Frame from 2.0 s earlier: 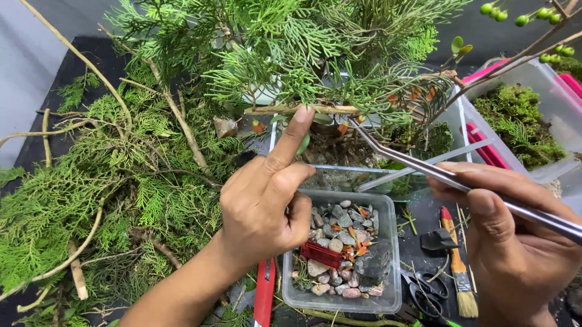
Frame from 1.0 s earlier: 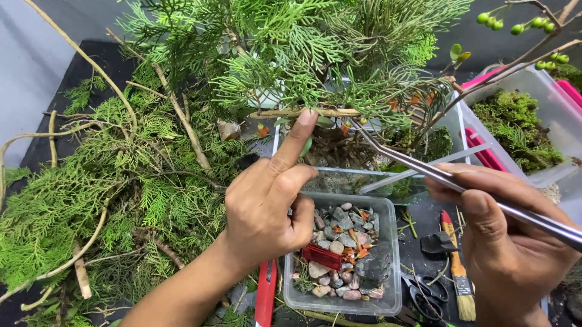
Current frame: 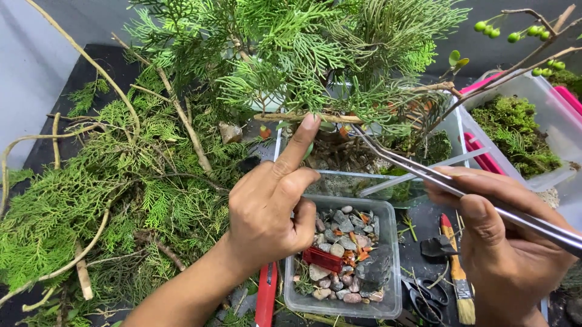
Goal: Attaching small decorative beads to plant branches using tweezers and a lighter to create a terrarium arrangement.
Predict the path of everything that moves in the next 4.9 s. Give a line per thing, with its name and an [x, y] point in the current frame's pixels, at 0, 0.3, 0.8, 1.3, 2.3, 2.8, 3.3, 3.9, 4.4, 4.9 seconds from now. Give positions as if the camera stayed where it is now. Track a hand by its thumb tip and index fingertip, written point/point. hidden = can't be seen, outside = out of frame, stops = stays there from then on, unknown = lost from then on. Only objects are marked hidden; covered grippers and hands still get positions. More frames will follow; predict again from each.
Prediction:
long curved metal tweezers: [473, 197] [473, 196] [476, 200] [511, 223] [489, 253] [478, 250] [498, 252] [501, 248] [491, 236] [478, 232]
red lighter: [323, 260] [323, 260] [323, 260] [323, 260] [327, 269] [305, 297] [300, 288] stops
left hand: [297, 192]/[309, 184] [298, 192]/[307, 185] [298, 193]/[307, 187] [292, 196]/[301, 200] [335, 287]/[327, 253] [336, 259]/[333, 243] [345, 238]/[337, 222] [340, 242]/[335, 227] [332, 215]/[335, 213] [322, 211]/[324, 201]
right hand: [468, 197]/[461, 177] [463, 195]/[458, 175] [468, 200]/[460, 179] [533, 235]/[499, 209] [426, 268]/[411, 245] [415, 264]/[403, 240] [441, 266]/[428, 239] [438, 262]/[427, 237] [472, 239]/[458, 218] [470, 238]/[451, 222]

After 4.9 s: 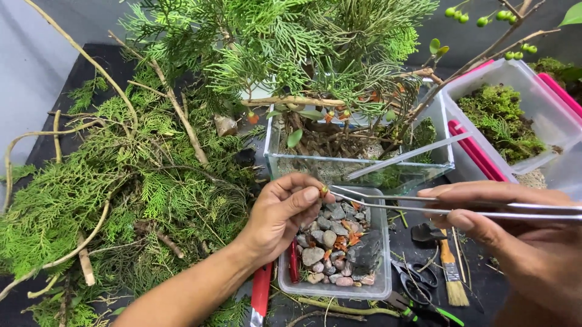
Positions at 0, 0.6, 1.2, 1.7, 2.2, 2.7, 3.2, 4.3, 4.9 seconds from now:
long curved metal tweezers: [459, 205] [452, 208] [493, 198] [484, 216] [466, 229] [399, 257] [384, 245] [383, 236] [383, 236]
small orange flower bud: [325, 191] [323, 193] [388, 180] [365, 205] [336, 224] [290, 210] [289, 211] [334, 245] [314, 231]
left hand: [315, 193]/[317, 184] [317, 195]/[319, 188] [294, 239]/[318, 231] [314, 228]/[292, 206] [338, 235]/[339, 222] [293, 219]/[294, 209] [292, 220]/[293, 209] [332, 254]/[335, 238] [314, 240]/[319, 230]
right hand: [452, 211]/[435, 198] [445, 212]/[428, 201] [546, 207]/[519, 194] [497, 221]/[478, 210] [459, 236]/[436, 220] [370, 259]/[360, 231] [443, 293]/[410, 239] [338, 252]/[332, 241] [328, 237]/[324, 209]

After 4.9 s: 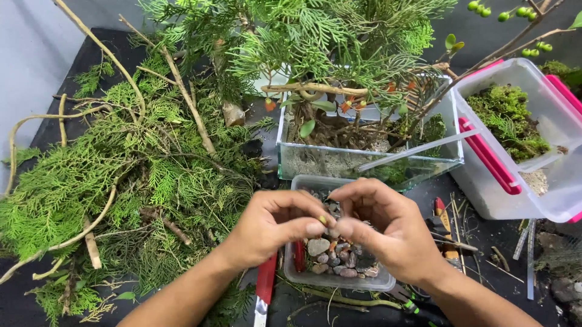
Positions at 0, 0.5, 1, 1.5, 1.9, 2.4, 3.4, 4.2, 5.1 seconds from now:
red lighter: [299, 254] [297, 236] [295, 240] [296, 242] [295, 242] [341, 232] [360, 191] stops
small orange flower bud: [323, 220] [274, 189] [265, 201] [275, 213] [274, 211] [261, 219] [311, 211] [310, 207] [316, 203]
left hand: [323, 229]/[328, 219] [276, 198]/[277, 190] [269, 211]/[274, 204] [277, 222]/[281, 213] [275, 220]/[280, 213] [264, 228]/[268, 221] [313, 216]/[313, 210] [312, 213]/[312, 204] [313, 212]/[316, 201]
right hand: [337, 226]/[333, 199] [296, 248]/[313, 242] [300, 240]/[310, 241] [296, 242]/[308, 210] [292, 257]/[307, 236] [340, 228]/[326, 206] [342, 190]/[358, 216] [342, 190]/[358, 214] [340, 190]/[355, 218]

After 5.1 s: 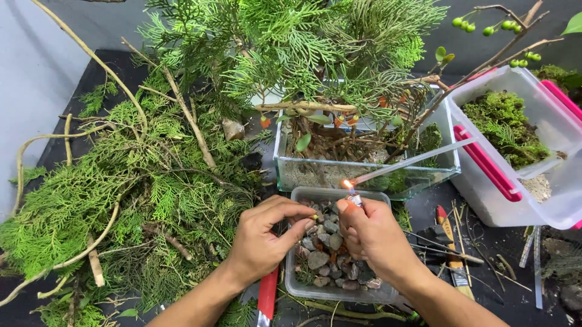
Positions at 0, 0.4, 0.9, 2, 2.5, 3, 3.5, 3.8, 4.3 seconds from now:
red lighter: [355, 202] [355, 200] [356, 200] [318, 271] stops
long translucent glue stick: [414, 160] [414, 160] [414, 160] [414, 160] [385, 170] [358, 196] [338, 209] stops
small orange flower bud: [314, 216] [314, 216] [313, 214] [298, 203] [304, 206] [305, 211] [308, 216] stops
left hand: [311, 225]/[313, 214] [312, 226]/[314, 213] [310, 222]/[312, 213] [293, 211]/[295, 205] [300, 214]/[302, 207] [303, 220]/[306, 213] [307, 224]/[310, 216] stops
right hand: [338, 202]/[353, 230] [339, 202]/[357, 229] [340, 200]/[358, 231] [323, 255]/[336, 237] [381, 173]/[380, 165] [366, 210]/[364, 199] [353, 217]/[348, 203] [352, 217]/[348, 204] [355, 216]/[353, 204]

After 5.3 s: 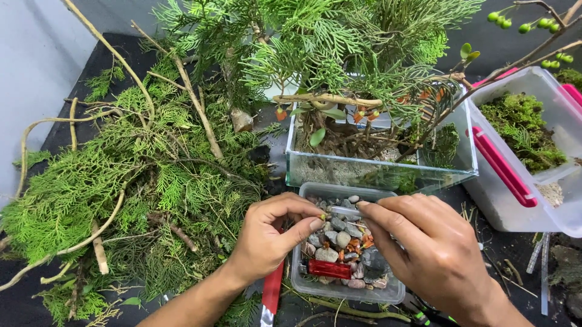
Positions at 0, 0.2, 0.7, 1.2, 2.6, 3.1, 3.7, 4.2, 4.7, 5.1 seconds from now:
long curved metal tweezers: [362, 225] [362, 225] [362, 225] [362, 225] [362, 225] [401, 230] [388, 214] [392, 210] [388, 205] [382, 172]
long translucent glue stick: [350, 212] [349, 214] [353, 211] [388, 194] [439, 152] stops
small orange flower bud: [323, 216] [324, 216] [321, 220] [323, 238] [317, 208] [312, 201] [325, 181] [330, 169] [333, 166] [338, 132]
left hand: [321, 223]/[323, 216] [321, 224]/[323, 217] [318, 227]/[321, 219] [321, 241]/[324, 234] [315, 216]/[319, 206] [310, 212]/[311, 199] [321, 190]/[324, 176] [325, 182]/[327, 165] [330, 180]/[333, 155] [324, 178]/[321, 151]
right hand: [365, 222]/[364, 207] [366, 223]/[363, 209] [372, 221]/[369, 207] [410, 201]/[402, 187] [401, 240]/[412, 215] [407, 244]/[402, 224] [387, 237]/[386, 207] [385, 232]/[384, 204] [385, 226]/[387, 197] [383, 199]/[388, 172]

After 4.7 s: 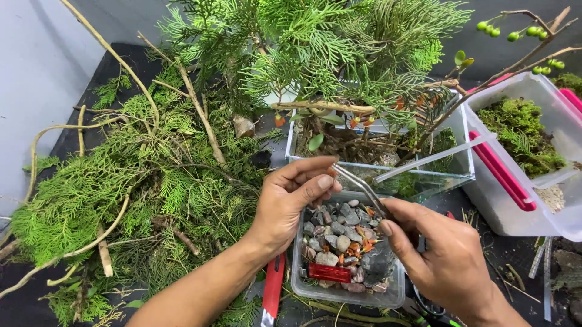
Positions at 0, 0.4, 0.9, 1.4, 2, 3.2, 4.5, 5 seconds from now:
long curved metal tweezers: [378, 204] [377, 176] [379, 168] stops
small orange flower bud: [333, 170] [337, 137] [341, 127] [340, 125] stops
left hand: [329, 183]/[333, 159] [323, 181]/[321, 155] [326, 182]/[326, 154] stops
right hand: [384, 229]/[386, 201] [381, 202]/[386, 176] [382, 194]/[387, 174] [382, 192]/[386, 171] [381, 191]/[388, 168] stops

